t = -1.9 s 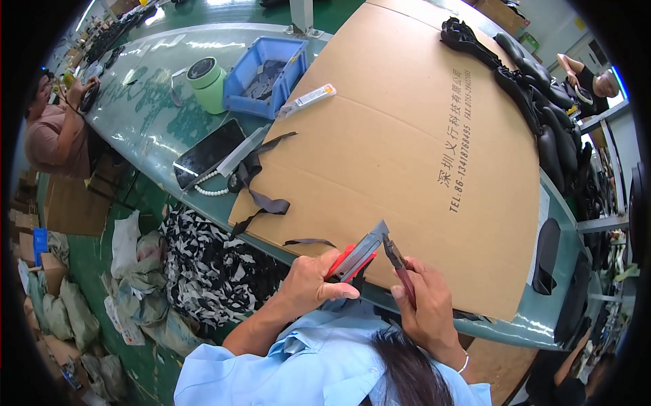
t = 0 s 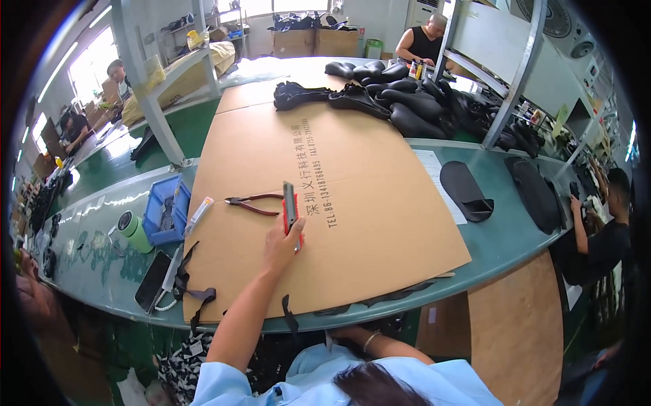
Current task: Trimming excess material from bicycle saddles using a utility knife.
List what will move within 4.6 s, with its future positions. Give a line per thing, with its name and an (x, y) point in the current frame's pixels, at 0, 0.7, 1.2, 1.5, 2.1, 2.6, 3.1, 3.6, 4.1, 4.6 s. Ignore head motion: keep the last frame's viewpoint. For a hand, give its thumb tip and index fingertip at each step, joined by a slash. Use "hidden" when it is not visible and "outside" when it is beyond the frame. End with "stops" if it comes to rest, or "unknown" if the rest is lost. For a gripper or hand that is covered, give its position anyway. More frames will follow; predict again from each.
red utility knife: (291, 213) (269, 265) (288, 251) (301, 232) (459, 130) (453, 125) (447, 165) (452, 110) (436, 114) (419, 113)
black saddle with ragged edge: (358, 99) (358, 99) (358, 99) (358, 99) (358, 99) (353, 106) (330, 153) stops
black saddle with green sticker: (415, 122) (415, 122) (415, 122) (415, 122) (415, 122) (409, 140) (429, 156) (430, 195) stops
black saddle: (415, 104) (415, 104) (415, 104) (415, 104) (415, 104) (415, 104) (415, 104) (405, 115) stops
black saddle: hidden hidden hidden hidden hidden (396, 91) (396, 91) (396, 91) (404, 94) (385, 78)
left hand: (300, 221)/(295, 222) (291, 271)/(286, 272) (298, 252)/(295, 255) (312, 230)/(313, 239) (404, 140)/(394, 133) (359, 115)/(374, 108) (337, 120)/(335, 123) (390, 93)/(381, 86) (400, 102)/(405, 85) (382, 89)/(386, 71)
right hand: (330, 335)/(328, 333) (312, 310)/(308, 310) (332, 315)/(326, 314) (368, 345)/(361, 346) (456, 141)/(456, 139) (448, 130)/(448, 127) (451, 181)/(441, 173) (448, 121)/(453, 120) (437, 126)/(444, 120) (419, 124)/(426, 120)

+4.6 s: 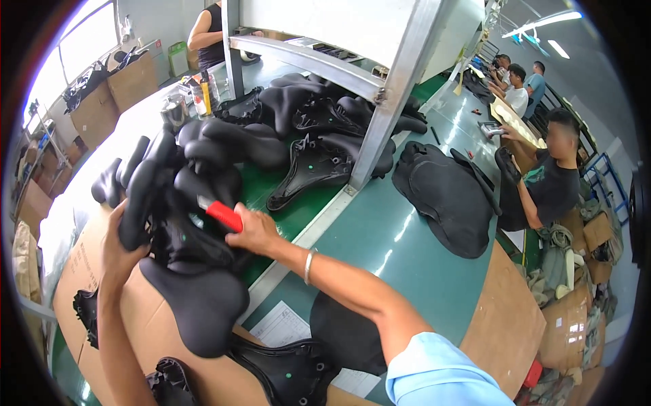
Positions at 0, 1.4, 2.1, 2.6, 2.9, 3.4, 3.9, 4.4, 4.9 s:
red utility knife: (222, 214) (268, 122) (240, 378) (300, 154) (269, 174) (295, 135) (299, 120) (212, 218) (321, 154)
black saddle: (236, 142) (236, 142) (236, 142) (236, 142) (236, 142) (236, 142) (236, 142) (236, 142) (247, 236)
black saddle: hidden (281, 104) (134, 322) (214, 384) (214, 384) (214, 384) (214, 384) (214, 384) hidden
black saddle: (161, 152) (161, 152) (161, 152) (156, 201) (144, 227) (95, 311) stops
black saddle: hidden (167, 158) (167, 158) (167, 158) (167, 158) (167, 158) (162, 196) (247, 300) (247, 300)
black saddle with green sticker: hidden (308, 122) (308, 122) (305, 129) (241, 145) (139, 286) (139, 286) (139, 286) hidden
left hand: (145, 251)/(130, 205) (142, 177)/(143, 185) (87, 361)/(94, 355) (157, 254)/(141, 216) (141, 287)/(130, 246) (131, 247)/(122, 242) (175, 239)/(168, 204) (75, 342)/(78, 349) (209, 216)/(202, 223)
right hand: (232, 238)/(240, 215) (273, 134)/(277, 128) (252, 353)/(219, 344) (312, 150)/(305, 144) (271, 176)/(262, 167) (307, 145)/(305, 129) (293, 136)/(301, 120) (231, 224)/(222, 214) (335, 164)/(329, 150)

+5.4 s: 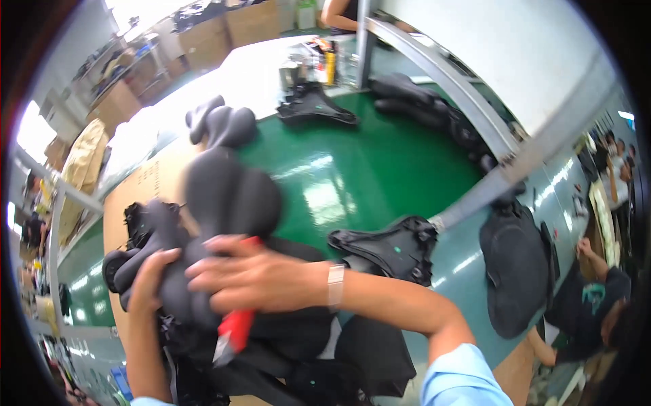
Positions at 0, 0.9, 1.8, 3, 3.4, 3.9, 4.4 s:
red utility knife: (236, 327) (503, 208) (467, 266) (281, 332) (399, 147) (390, 163) (238, 299)
black saddle with green sticker: (313, 107) (313, 107) (313, 107) (313, 107) (313, 107) (263, 131) (96, 400)
black saddle: (229, 203) (277, 218) (277, 218) (223, 218) (238, 218) (238, 218) hidden
black saddle with green sticker: (395, 249) (393, 252) (172, 230) (160, 263) hidden hidden hidden
black saddle: hidden hidden (451, 179) (212, 335) (229, 322) (229, 322) hidden
black saddle: (409, 107) (409, 107) (409, 107) (409, 107) (409, 107) (320, 149) hidden
left hand: (173, 254)/(180, 254) (339, 253)/(351, 212) (128, 248)/(137, 215) (158, 245)/(147, 250) (247, 138)/(234, 136) (275, 154)/(280, 143) outside/(134, 397)
right hand: (234, 305)/(232, 301) (502, 191)/(504, 190) (463, 253)/(464, 253) (288, 349)/(262, 337) (385, 136)/(394, 124) (385, 149)/(386, 139) (214, 286)/(207, 259)

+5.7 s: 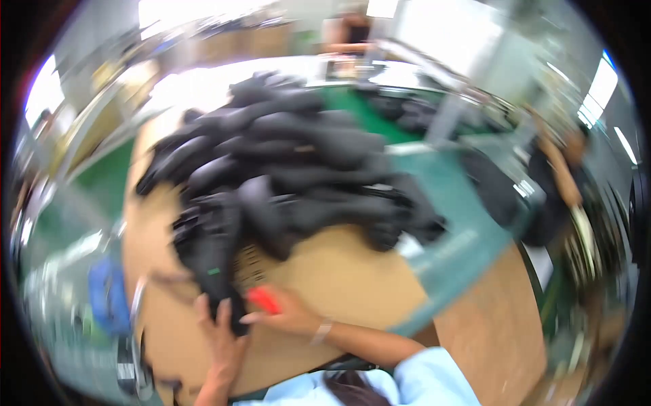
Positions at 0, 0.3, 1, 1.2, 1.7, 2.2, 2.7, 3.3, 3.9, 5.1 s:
red utility knife: (263, 300) (265, 268) (258, 290) (259, 292) (274, 294) (292, 277) (318, 302) (201, 292) (324, 311) (307, 345)
black saddle with green sticker: (214, 254) (229, 242) (222, 253) (222, 253) (222, 253) (222, 242) (273, 307) (246, 363) (233, 321) (229, 315)
black saddle with ragged edge: hidden (217, 285) (217, 285) (217, 285) (217, 285) (217, 285) (217, 285) (210, 239) (224, 255) (224, 255)
left hand: (248, 327)/(228, 300) (85, 262)/(94, 242) (113, 252)/(118, 242) (121, 277)/(122, 270) (137, 225)/(130, 222) (182, 185)/(174, 180) (205, 295)/(208, 272) (192, 345)/(198, 341) (250, 357)/(248, 350) (249, 347)/(247, 345)
right hand: (254, 317)/(259, 295) (251, 286)/(264, 270) (255, 303)/(260, 285) (253, 306)/(259, 291) (258, 306)/(267, 292) (270, 287)/(282, 281) (298, 326)/(304, 306) (215, 298)/(207, 281) (320, 339)/(315, 308) (338, 353)/(288, 346)

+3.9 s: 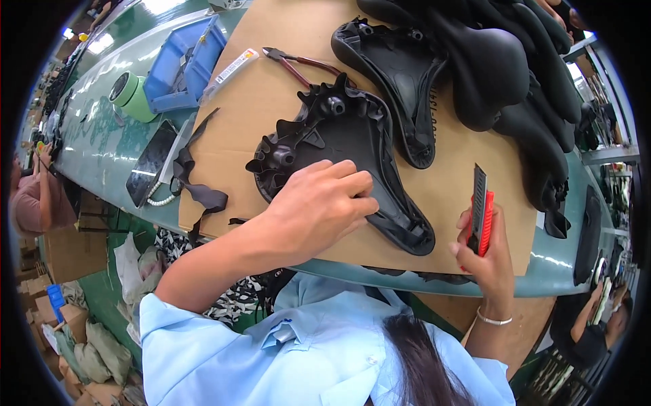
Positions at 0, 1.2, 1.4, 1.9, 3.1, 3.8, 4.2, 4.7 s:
red utility knife: (481, 215) (440, 243) (443, 240) (483, 222) (413, 207) (425, 209) (422, 247) (424, 211)
black saddle with green sticker: (336, 162) (334, 152) (337, 153) (340, 201) (322, 200) (319, 190) (326, 190) (338, 182)
black strip of cover material: hidden hidden hidden hidden hidden hidden (338, 178) (392, 112)
left hand: (359, 221)/(366, 210) (369, 206)/(366, 202) (385, 211)/(381, 205) (411, 203)/(405, 195) (263, 216)/(263, 206) (388, 202)/(378, 214) (347, 175)/(349, 203) (389, 36)/(397, 62)
right hand: (454, 245)/(470, 205) (460, 272)/(423, 233) (463, 268)/(427, 227) (477, 246)/(477, 204) (387, 229)/(414, 189) (440, 235)/(427, 195) (425, 266)/(433, 225) (420, 235)/(434, 190)

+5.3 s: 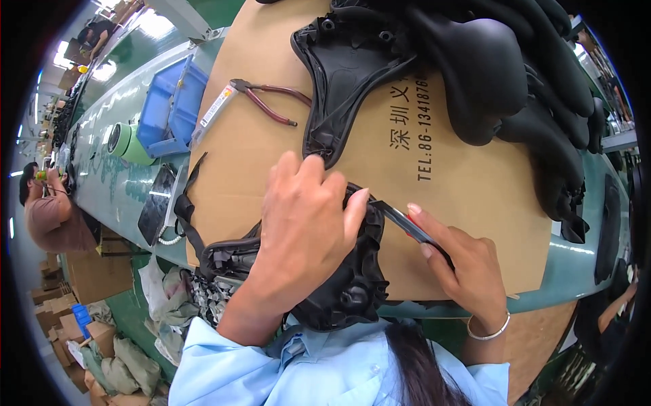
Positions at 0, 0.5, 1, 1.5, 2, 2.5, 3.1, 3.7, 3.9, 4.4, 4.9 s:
red utility knife: (412, 228) (399, 234) (407, 283) (404, 295) (435, 248) (418, 235) (418, 258) (429, 224) (442, 160) (441, 255) (407, 274)
black saddle with green sticker: (320, 264) (316, 252) (311, 270) (310, 251) (339, 285) (327, 274) (330, 282) (338, 270) (345, 231) (334, 217) (330, 223)
black strip of cover material: (330, 188) (313, 207) (336, 219) (348, 211) (308, 241) (345, 272) (356, 237) (215, 359) hidden hidden hidden
left hand: (353, 196)/(332, 197) (339, 205)/(325, 212) (334, 230)/(333, 211) (340, 191)/(320, 204) (309, 251)/(316, 230) (357, 280)/(365, 270) (358, 229)/(346, 218) (229, 348)/(241, 342) (258, 322)/(263, 308) (387, 235)/(373, 241) (373, 248)/(361, 253)
right hand: (430, 249)/(416, 206) (417, 267)/(401, 223) (419, 302)/(413, 262) (406, 321)/(414, 280) (457, 263)/(437, 227) (455, 253)/(424, 221) (439, 294)/(427, 240) (405, 255)/(457, 201) (399, 189)/(457, 130) (440, 272)/(459, 231) (411, 292)/(419, 249)

